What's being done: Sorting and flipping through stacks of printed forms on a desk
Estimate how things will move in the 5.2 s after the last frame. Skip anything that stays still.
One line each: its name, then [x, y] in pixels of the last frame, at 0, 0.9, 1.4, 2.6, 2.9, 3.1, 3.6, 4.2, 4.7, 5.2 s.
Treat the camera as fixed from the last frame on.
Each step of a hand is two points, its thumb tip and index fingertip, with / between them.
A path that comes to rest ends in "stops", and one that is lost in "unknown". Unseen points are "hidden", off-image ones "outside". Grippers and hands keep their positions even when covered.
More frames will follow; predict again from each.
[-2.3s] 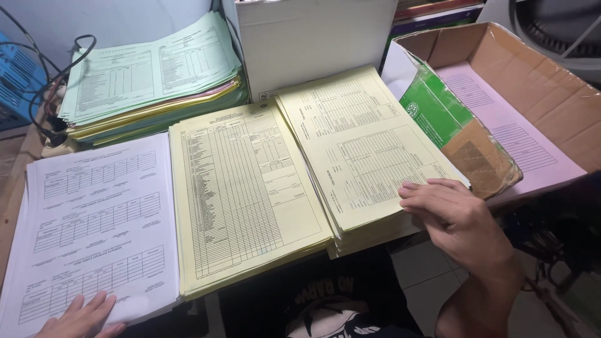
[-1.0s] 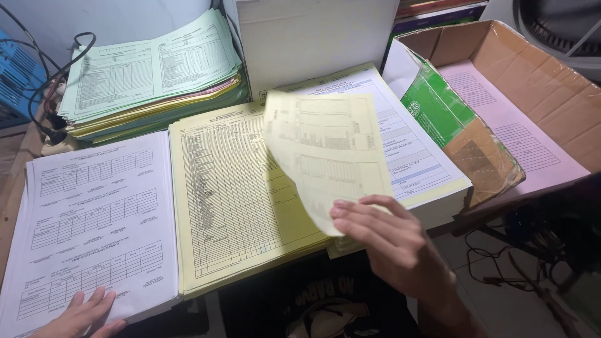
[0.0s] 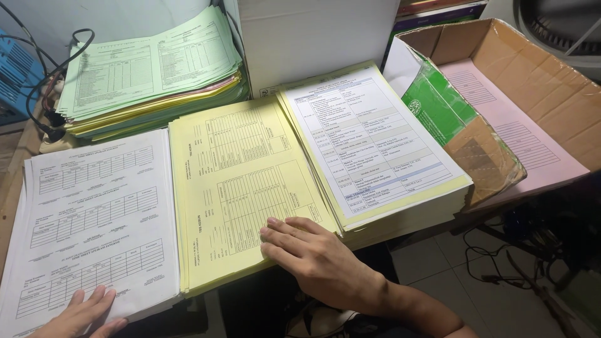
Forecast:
white schedule sheet with shaded rows: [364, 140] [364, 140] [364, 140] [372, 140] [371, 145] [371, 139] [373, 146] [371, 147] [327, 166] [229, 211]
left hand: [127, 321]/[113, 289] [124, 320]/[112, 288] [124, 321]/[113, 287] [122, 321]/[114, 288] [121, 320]/[116, 285] [121, 321]/[113, 286] [122, 319]/[112, 287] [121, 322]/[113, 288] [254, 299]/[257, 284] [234, 285]/[235, 256]
right hand: [280, 249]/[265, 249] [365, 226]/[359, 209] [437, 203]/[419, 181] [449, 178]/[445, 188] [448, 193]/[430, 183] [449, 189]/[430, 182] [458, 187]/[437, 183] [446, 182]/[435, 186] [362, 229]/[353, 227] [321, 277]/[318, 256]

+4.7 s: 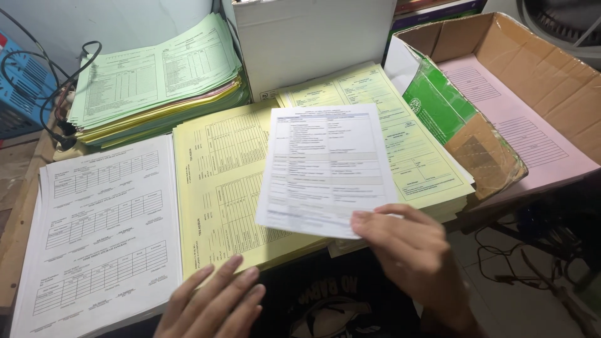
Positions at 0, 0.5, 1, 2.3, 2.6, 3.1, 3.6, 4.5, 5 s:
white schedule sheet with shaded rows: [325, 167] [227, 211] [128, 220] [113, 223] stops
yellow four-panel form: [399, 141] [399, 141] [399, 141] [253, 188] [238, 191] [247, 179] [247, 178] [245, 174] [240, 177]
left hand: [259, 299]/[261, 284] [238, 285]/[239, 256] [106, 311]/[125, 277] outside/[130, 310] outside/[132, 306] [130, 324]/[117, 282] [126, 327]/[118, 279] [127, 328]/[120, 280] [132, 322]/[120, 282]
right hand: [363, 229]/[354, 227] [323, 277]/[320, 256] [411, 214]/[402, 186] [302, 262]/[280, 252] [286, 254]/[269, 249] [273, 256]/[270, 240] [271, 256]/[268, 250] [266, 264]/[253, 257] [376, 203]/[368, 185]

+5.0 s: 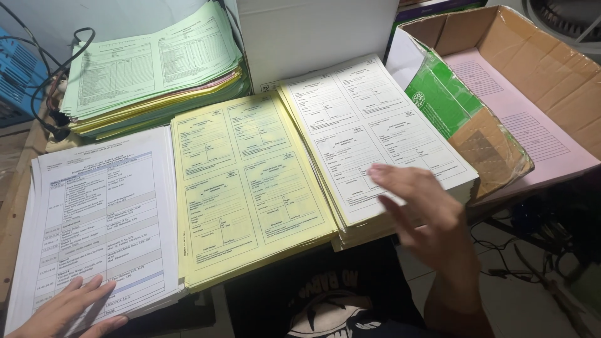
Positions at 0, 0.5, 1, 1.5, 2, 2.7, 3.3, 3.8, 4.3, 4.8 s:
white four-panel form: [367, 128] [367, 128] [367, 128] [375, 139] [374, 141] [327, 155] [250, 194] [135, 208] [105, 212] [105, 210]
left hand: [127, 320]/[114, 279] [121, 323]/[114, 283] [121, 323]/[114, 282] [122, 322]/[115, 282] [123, 323]/[114, 283] [177, 313]/[163, 268] [261, 269]/[270, 252] [105, 292]/[137, 254] [100, 318]/[122, 274] [109, 326]/[113, 281]
right hand: [381, 199]/[373, 181] [421, 200]/[416, 175] [442, 182]/[432, 174] [450, 178]/[448, 180] [455, 182]/[446, 184] [354, 228]/[346, 227] [305, 287]/[297, 277] [402, 201]/[397, 185] [408, 200]/[401, 188] [405, 204]/[399, 185]

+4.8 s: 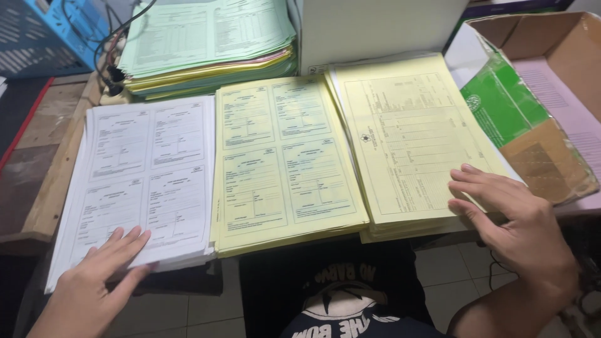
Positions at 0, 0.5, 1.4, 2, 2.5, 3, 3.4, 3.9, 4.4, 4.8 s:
yellow form with seal: [413, 134] [422, 135] [288, 160] stops
white form with two tables: hidden hidden [413, 124] [413, 124] [413, 124] [413, 124] [413, 124] [417, 133] [419, 137] [418, 138]
right hand: [452, 208]/[448, 188] [496, 200]/[471, 183] [331, 232]/[300, 224] [293, 233]/[291, 219] [296, 236]/[295, 218] [434, 204]/[441, 166] [473, 213]/[459, 187] [487, 193]/[482, 190] [494, 195]/[486, 196] [495, 192]/[486, 193]

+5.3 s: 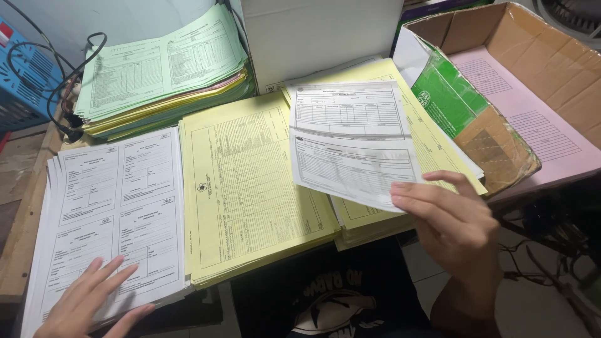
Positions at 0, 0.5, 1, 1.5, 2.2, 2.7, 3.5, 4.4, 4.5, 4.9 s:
white form with two tables: [350, 140] [274, 182] [187, 184] [131, 204] [120, 205] stops
yellow form with seal: [427, 146] [427, 146] [427, 146] [427, 146] [427, 146] [427, 146] [372, 139] stops
left hand: [153, 310]/[138, 263] [295, 289]/[311, 256] [191, 260]/[208, 238] [90, 295]/[108, 253] [127, 300]/[128, 272] [148, 312]/[136, 266] [137, 315]/[134, 268] stops
right hand: [404, 197]/[393, 203] [330, 270]/[313, 258] [372, 220]/[368, 200] [417, 200]/[413, 175] [420, 201]/[414, 174] [419, 203]/[414, 174] [444, 198]/[419, 187] [449, 197]/[426, 177] [449, 198]/[426, 176] [444, 199]/[426, 178]

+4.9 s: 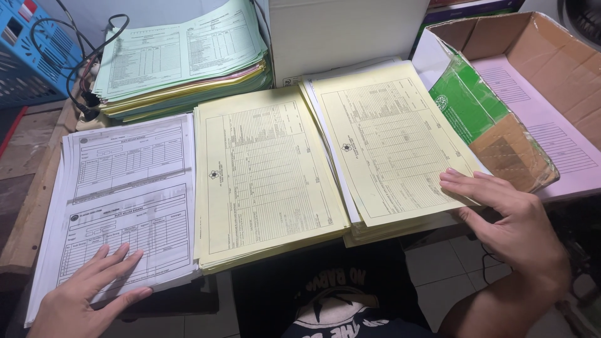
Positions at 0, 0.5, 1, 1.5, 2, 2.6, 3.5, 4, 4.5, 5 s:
yellow form with seal: [393, 141] [393, 141] [394, 141] [394, 141] [395, 141] [395, 140] [395, 137] [371, 132] [257, 187] [266, 170]
right hand: [458, 207]/[441, 184] [456, 209]/[442, 187] [456, 209]/[441, 186] [456, 208]/[441, 186] [455, 208]/[442, 186] [457, 208]/[442, 185] [457, 201]/[440, 183] [435, 203]/[400, 185] [314, 243]/[287, 238] [304, 234]/[283, 226]

